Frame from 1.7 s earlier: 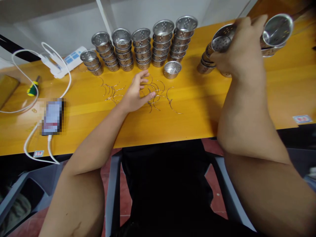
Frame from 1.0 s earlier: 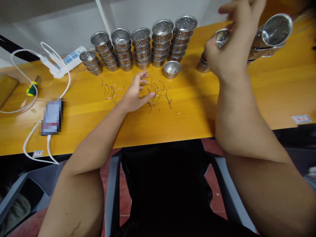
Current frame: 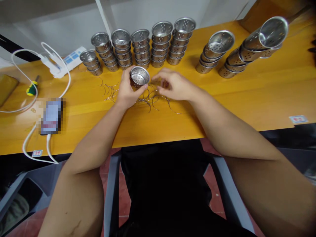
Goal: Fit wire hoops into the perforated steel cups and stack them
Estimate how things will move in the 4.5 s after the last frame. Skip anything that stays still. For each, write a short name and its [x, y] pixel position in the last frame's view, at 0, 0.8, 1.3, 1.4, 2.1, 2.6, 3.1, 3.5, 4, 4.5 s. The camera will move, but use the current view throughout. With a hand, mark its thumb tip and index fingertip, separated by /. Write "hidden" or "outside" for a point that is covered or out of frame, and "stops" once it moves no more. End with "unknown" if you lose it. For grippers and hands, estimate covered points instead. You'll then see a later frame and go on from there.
perforated steel cup: [140, 77] [140, 78] [139, 75] [139, 74] [135, 78] [134, 78] [137, 74] [138, 80] [142, 84] [148, 87]
thin wire hoop: hidden hidden hidden [154, 87] [152, 85] [158, 70] [156, 65] [158, 65] [155, 70] [152, 80]
left hand: [147, 88]/[134, 67] [146, 87]/[136, 68] [146, 85]/[134, 65] [145, 87]/[133, 65] [147, 90]/[132, 69] [148, 93]/[130, 67] [145, 87]/[132, 62] [151, 91]/[136, 70] [152, 98]/[140, 75] [154, 103]/[149, 80]
right hand: [152, 93]/[148, 83] [156, 93]/[156, 95] [154, 88]/[156, 89] [155, 87]/[156, 88] [154, 89]/[155, 86] [157, 67]/[162, 73] [156, 68]/[159, 69] [157, 67]/[160, 69] [154, 71]/[155, 71] [147, 81]/[151, 83]

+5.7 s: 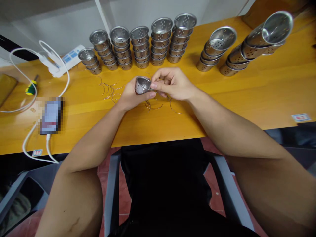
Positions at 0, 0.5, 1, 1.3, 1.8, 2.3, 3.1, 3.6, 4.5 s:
perforated steel cup: [222, 40] [222, 40] [222, 40] [222, 40] [222, 40] [222, 40] [222, 40] [222, 40] [231, 36]
stack of perforated steel cups: [208, 60] [208, 60] [208, 60] [208, 60] [208, 60] [208, 60] [208, 60] [208, 60] [217, 52]
perforated steel cup: [144, 86] [144, 85] [143, 85] [140, 81] [143, 83] [149, 83] [190, 76] [193, 77] [199, 77]
left hand: [154, 96]/[148, 83] [155, 96]/[148, 80] [156, 97]/[147, 79] [152, 90]/[142, 75] [155, 92]/[143, 76] [155, 100]/[147, 71] [150, 96]/[147, 76] [152, 96]/[148, 77] [150, 94]/[149, 79]
right hand: [151, 90]/[154, 86] [149, 91]/[152, 87] [150, 92]/[151, 85] [148, 87]/[148, 76] [147, 96]/[146, 87] [145, 97]/[143, 69] [187, 85]/[196, 69] [163, 80]/[165, 65] [181, 64]/[192, 68]

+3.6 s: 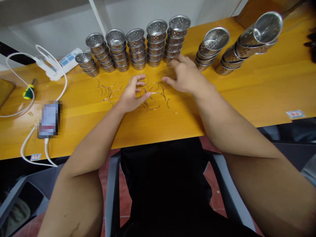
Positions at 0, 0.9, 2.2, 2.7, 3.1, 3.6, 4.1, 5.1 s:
perforated steel cup: [216, 40] [223, 37] [228, 33] stops
stack of perforated steel cups: [204, 59] [211, 52] [212, 49] stops
perforated steel cup: [191, 76] [200, 75] stops
perforated steel cup: [179, 25] [179, 25] [179, 25] [176, 25] [177, 26] [178, 27] [183, 6] [161, 63]
perforated steel cup: [177, 34] [177, 34] [177, 34] [177, 34] [177, 34] [174, 35] [173, 16] [136, 81]
left hand: [150, 97]/[145, 78] [147, 95]/[146, 81] [148, 96]/[148, 84] [147, 95]/[147, 84] [147, 95]/[147, 84] [147, 95]/[147, 84] [147, 94]/[145, 80] [147, 90]/[137, 76]
right hand: [160, 81]/[161, 66] [177, 65]/[188, 68] [185, 55]/[188, 34] [176, 37]/[175, 34] unknown

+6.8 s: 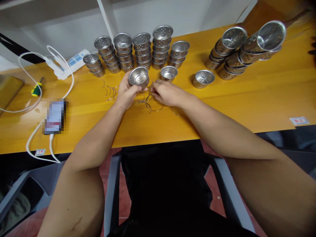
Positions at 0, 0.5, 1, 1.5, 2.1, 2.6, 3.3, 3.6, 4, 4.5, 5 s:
perforated steel cup: [138, 78] [136, 78] [137, 79] [144, 80] [144, 85] [146, 83] [147, 85] [147, 85] [149, 87] [148, 87] [144, 86]
thin wire hoop: hidden hidden [154, 88] [162, 68] [155, 74] [152, 76] [152, 79] [152, 79] [150, 82] [150, 83] [147, 85]
left hand: [141, 86]/[138, 72] [143, 87]/[135, 72] [144, 92]/[136, 71] [146, 98]/[141, 73] [148, 102]/[144, 74] [147, 101]/[144, 74] [151, 102]/[147, 78] [151, 102]/[147, 79] [151, 105]/[149, 79] [155, 104]/[151, 80] [150, 92]/[149, 82]
right hand: [152, 94]/[150, 93] [152, 93]/[150, 96] [155, 87]/[156, 90] [156, 70]/[156, 69] [149, 76]/[151, 71] [148, 77]/[152, 77] [146, 79]/[154, 80] [146, 80]/[153, 81] [146, 80]/[153, 82] [145, 81]/[152, 82] [144, 87]/[152, 86]

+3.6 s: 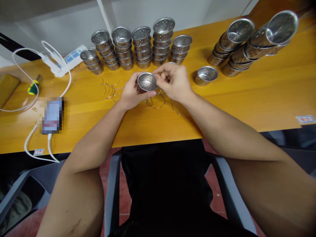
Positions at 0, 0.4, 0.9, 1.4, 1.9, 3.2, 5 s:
perforated steel cup: [147, 82] [148, 85] [147, 85] [143, 83] [143, 85] [140, 80] [210, 66]
thin wire hoop: [152, 76] [150, 79] [150, 80] [146, 82] [144, 85] [141, 79] hidden
left hand: [151, 100]/[147, 76] [152, 103]/[149, 76] [155, 103]/[151, 77] [150, 90]/[149, 80] [152, 98]/[147, 78] [150, 91]/[141, 69] [153, 94]/[149, 77]
right hand: [146, 77]/[153, 78] [146, 77]/[153, 79] [144, 79]/[152, 79] [144, 85]/[152, 83] [144, 90]/[152, 85] [146, 91]/[145, 81] [197, 81]/[208, 61]

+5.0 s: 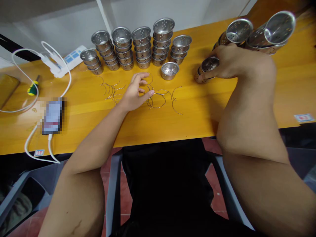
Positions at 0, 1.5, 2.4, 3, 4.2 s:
perforated steel cup: [169, 70] [137, 75] [139, 74] [141, 79] [149, 85]
thin wire hoop: hidden hidden [159, 68] [156, 69] [153, 78]
left hand: [153, 94]/[149, 77] [145, 83]/[132, 67] [146, 85]/[135, 64] [152, 90]/[138, 69] [155, 98]/[149, 75]
right hand: [197, 81]/[208, 61] [159, 92]/[158, 94] [154, 67]/[155, 66] [151, 69]/[152, 71] [149, 75]/[151, 76]

